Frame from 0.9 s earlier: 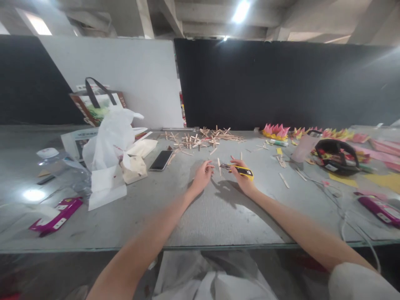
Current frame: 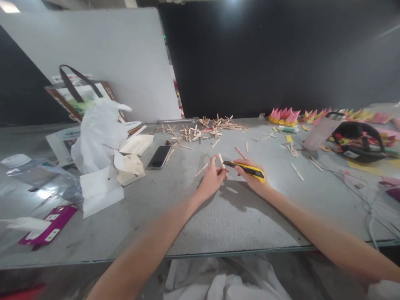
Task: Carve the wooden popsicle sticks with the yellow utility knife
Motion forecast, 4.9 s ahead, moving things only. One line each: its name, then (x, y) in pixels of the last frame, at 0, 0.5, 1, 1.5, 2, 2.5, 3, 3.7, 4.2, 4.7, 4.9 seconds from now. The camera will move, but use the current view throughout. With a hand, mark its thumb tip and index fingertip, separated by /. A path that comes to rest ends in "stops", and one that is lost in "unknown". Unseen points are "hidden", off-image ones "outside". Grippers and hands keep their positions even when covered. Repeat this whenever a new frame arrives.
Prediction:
yellow and black utility knife: (246, 169) (247, 172) (250, 174) (247, 170) (239, 167) (236, 165) (234, 167) (236, 168) (236, 171) stops
wooden popsicle stick: (222, 163) (223, 163) (226, 166) (224, 164) (218, 162) (213, 159) (213, 159) (216, 159) stops
left hand: (226, 169)/(220, 156) (229, 170)/(223, 158) (229, 173)/(227, 159) (226, 172)/(226, 161) (223, 168)/(221, 161) (219, 165)/(216, 158) stops
right hand: (236, 167)/(233, 163) (235, 168)/(229, 165) (238, 168)/(230, 167) (233, 172)/(238, 154) (241, 172)/(236, 165) (239, 170)/(232, 163) (237, 172)/(229, 163) (238, 173)/(228, 163) (237, 175)/(229, 169) stops

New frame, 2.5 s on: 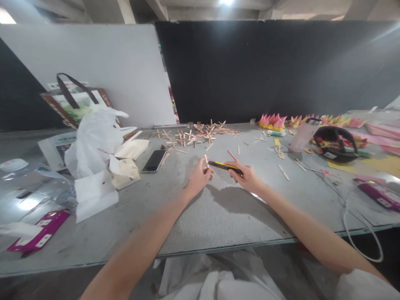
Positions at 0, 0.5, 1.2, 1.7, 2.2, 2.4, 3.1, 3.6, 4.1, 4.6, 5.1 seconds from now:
yellow and black utility knife: (227, 167) (226, 168) (227, 170) (227, 173) (228, 172) (229, 172) (228, 173) (224, 173) stops
right hand: (230, 171)/(224, 166) (228, 173)/(221, 165) (229, 174)/(220, 166) (228, 177)/(221, 171) (230, 176)/(223, 170) (230, 176)/(223, 170) (229, 178)/(223, 171) (226, 180)/(218, 170) (225, 179)/(217, 169) stops

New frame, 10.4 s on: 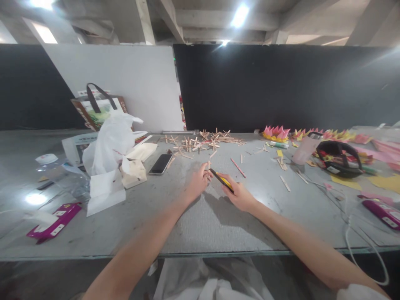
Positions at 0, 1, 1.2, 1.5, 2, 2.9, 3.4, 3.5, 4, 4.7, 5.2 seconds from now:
left hand: (209, 173)/(212, 165) (210, 172)/(209, 173) (210, 172)/(209, 173) (212, 172)/(210, 173) (212, 172)/(212, 166) stops

